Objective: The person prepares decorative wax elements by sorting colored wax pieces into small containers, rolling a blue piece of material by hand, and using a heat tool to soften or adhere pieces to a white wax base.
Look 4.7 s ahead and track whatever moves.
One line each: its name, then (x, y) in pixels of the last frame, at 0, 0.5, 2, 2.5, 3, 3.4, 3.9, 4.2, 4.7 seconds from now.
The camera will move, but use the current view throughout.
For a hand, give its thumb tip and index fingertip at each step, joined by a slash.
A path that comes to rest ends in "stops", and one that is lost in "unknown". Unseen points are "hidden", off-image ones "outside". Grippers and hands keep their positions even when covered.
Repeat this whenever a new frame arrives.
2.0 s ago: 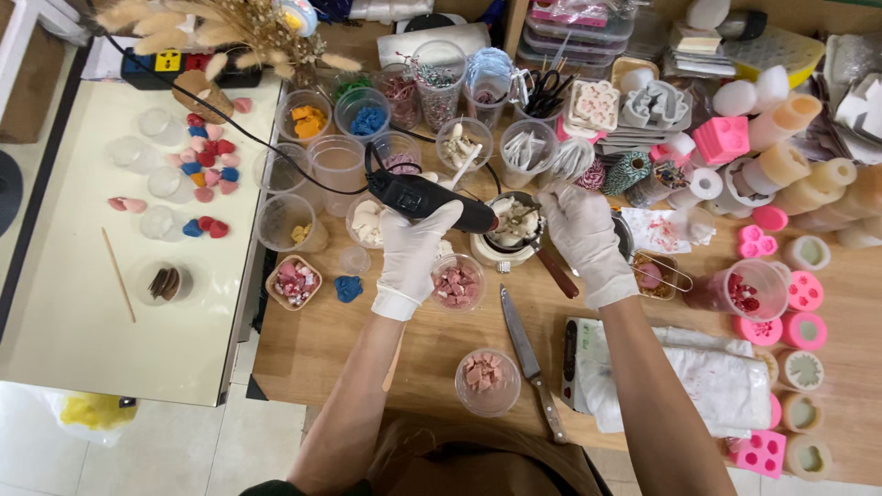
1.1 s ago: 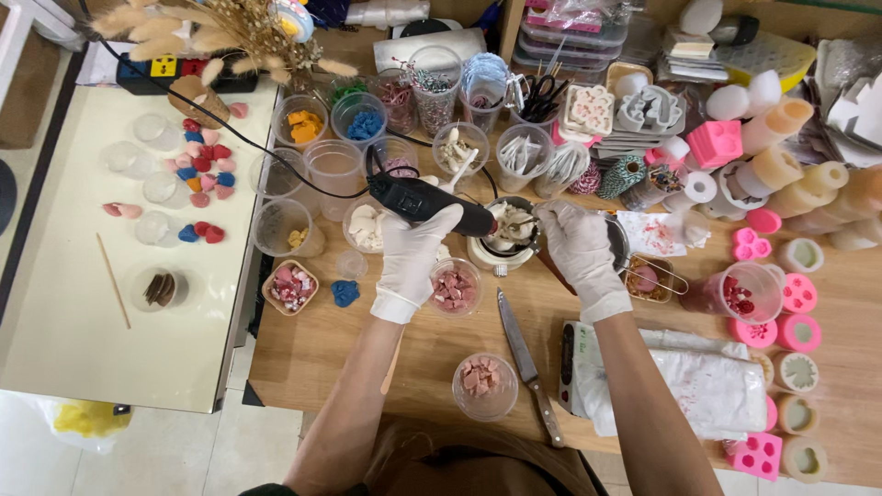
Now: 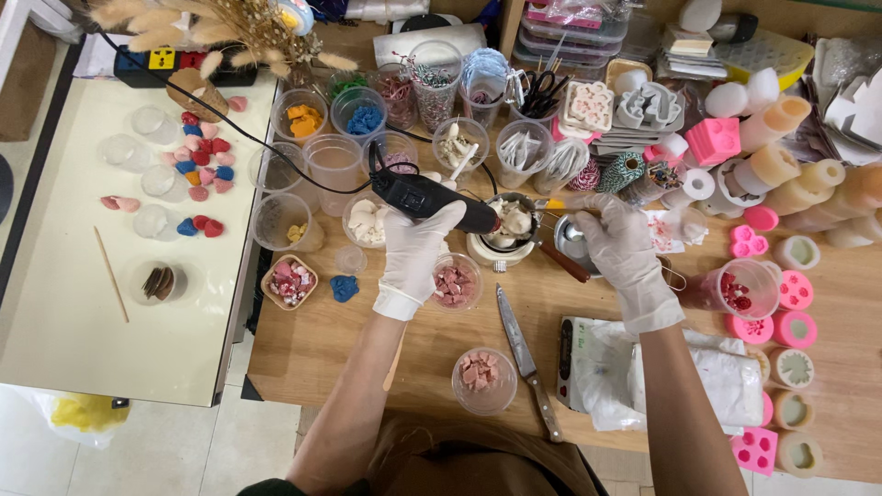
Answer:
metal spoon: (554, 214) (552, 220) (519, 222) (521, 223) (523, 225) (524, 231) (532, 222) (542, 230) (548, 227)
right hand: (579, 214)/(576, 202) (584, 211)/(577, 207) (533, 207)/(529, 206) (529, 212)/(532, 217) (536, 214)/(532, 215) (536, 221)/(536, 223) (548, 216)/(542, 215) (551, 225)/(545, 224) (567, 227)/(559, 230)

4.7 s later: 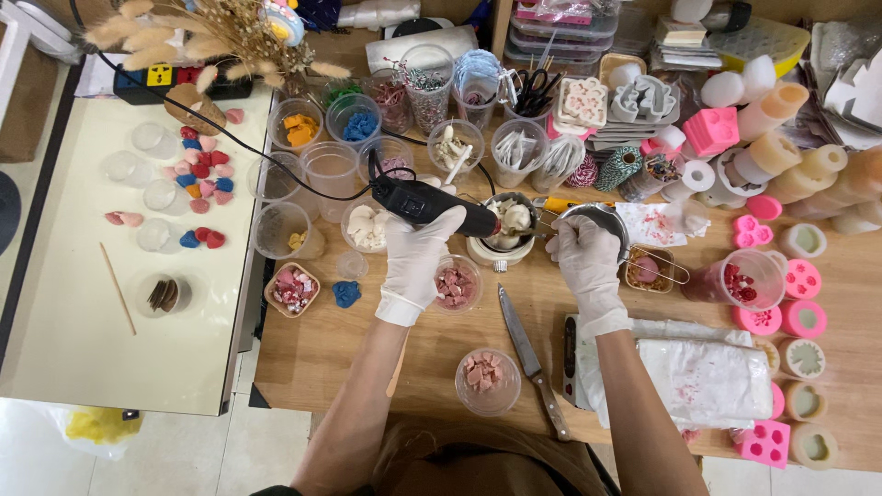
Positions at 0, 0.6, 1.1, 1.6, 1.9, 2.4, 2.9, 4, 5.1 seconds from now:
metal spoon: (544, 223) (528, 225) (518, 233) (531, 228) (527, 226) (516, 219) (517, 225) (519, 226) (528, 230)
right hand: (563, 222)/(556, 226) (542, 207)/(543, 213) (531, 215)/(534, 218) (554, 213)/(554, 220) (544, 212)/(545, 212) (526, 204)/(532, 201) (527, 213)/(531, 211) (532, 224)/(536, 218) (536, 221)/(542, 213)

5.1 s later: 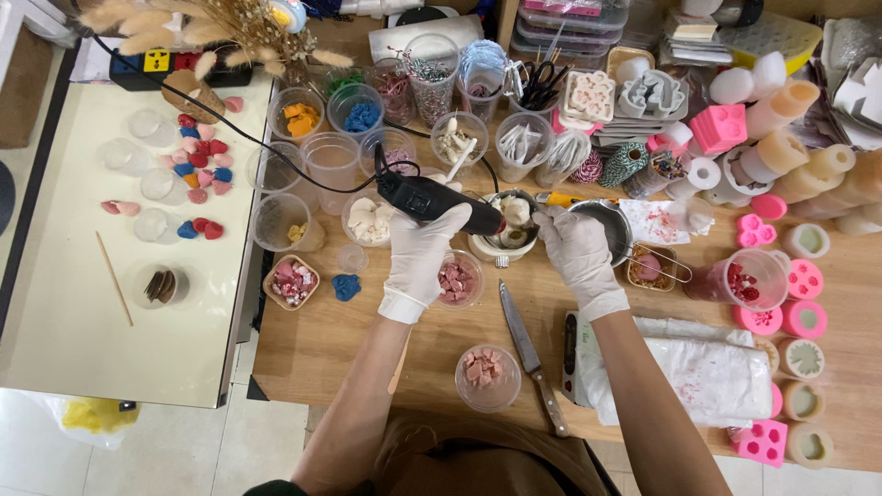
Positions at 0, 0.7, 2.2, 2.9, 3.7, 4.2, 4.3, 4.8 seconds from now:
right hand: (538, 218)/(543, 210) (527, 215)/(535, 211) (526, 207)/(535, 201) (525, 210)/(533, 206) (518, 209)/(527, 212) (521, 209)/(528, 213) (518, 209)/(525, 212) (522, 207)/(532, 203)

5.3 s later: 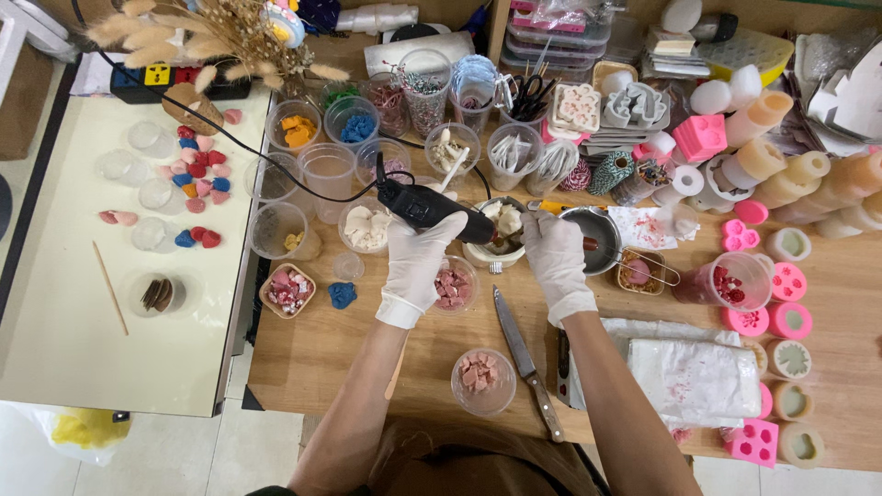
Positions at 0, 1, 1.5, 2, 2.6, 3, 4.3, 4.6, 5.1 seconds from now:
metal spoon: (515, 234) (538, 239) (529, 227) (521, 228) (517, 238) (516, 234) (507, 230) stops
right hand: (523, 216)/(530, 219) (567, 225)/(560, 229) (566, 209)/(556, 219) (531, 221)/(532, 218) (528, 227)/(531, 228) (521, 224)/(527, 222) (506, 214)/(518, 218) stops

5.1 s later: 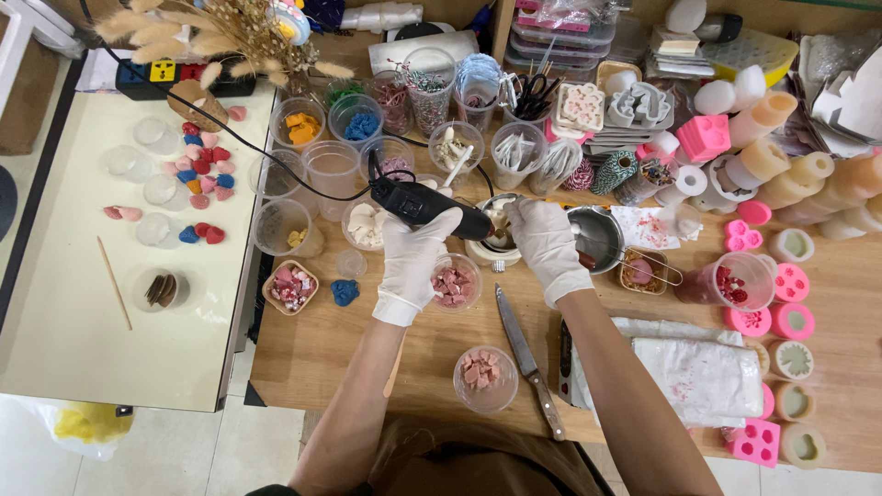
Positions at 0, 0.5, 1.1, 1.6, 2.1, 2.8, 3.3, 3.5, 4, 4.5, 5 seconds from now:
metal spoon: (507, 226) (507, 228) (509, 226) (508, 226) (516, 225) (539, 207) (537, 216) (535, 225) (534, 222) (525, 214) (528, 210)
right hand: (506, 206)/(517, 216) (506, 205)/(518, 214) (510, 205)/(520, 211) (513, 207)/(520, 209) (524, 207)/(528, 210) (561, 200)/(555, 200) (548, 208)/(553, 210) (544, 215)/(548, 218) (545, 211)/(549, 210) (533, 211)/(534, 203) (532, 202)/(538, 206)

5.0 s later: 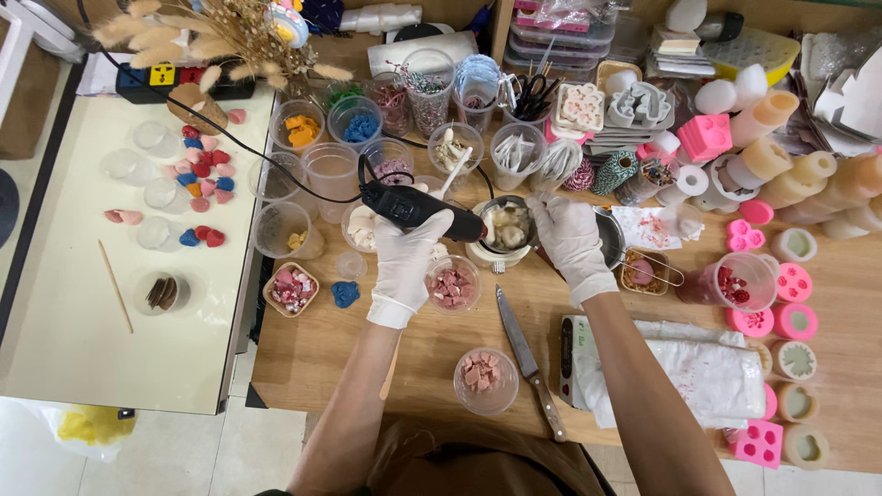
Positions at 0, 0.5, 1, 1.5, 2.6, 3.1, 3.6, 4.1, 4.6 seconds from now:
black heat gun: (420, 209) (422, 210) (420, 223) (423, 236) (419, 214) stops
metal spoon: (526, 211) (529, 215) (538, 217) (553, 234) (540, 228) (527, 225) (522, 224) (517, 228) (517, 231)
left hand: (446, 217)/(426, 192) (447, 215)/(428, 192) (448, 229)/(436, 212) (449, 239)/(429, 215) (445, 217)/(431, 194) (442, 217)/(425, 192) (441, 218)/(419, 190) (443, 220)/(427, 196) (442, 218)/(422, 191)
right hand: (531, 203)/(537, 206) (538, 208)/(542, 207) (549, 208)/(550, 219) (577, 213)/(564, 222) (558, 212)/(548, 219) (535, 224)/(537, 224) (533, 216)/(536, 213) (529, 214)/(533, 211) (526, 217)/(529, 211)

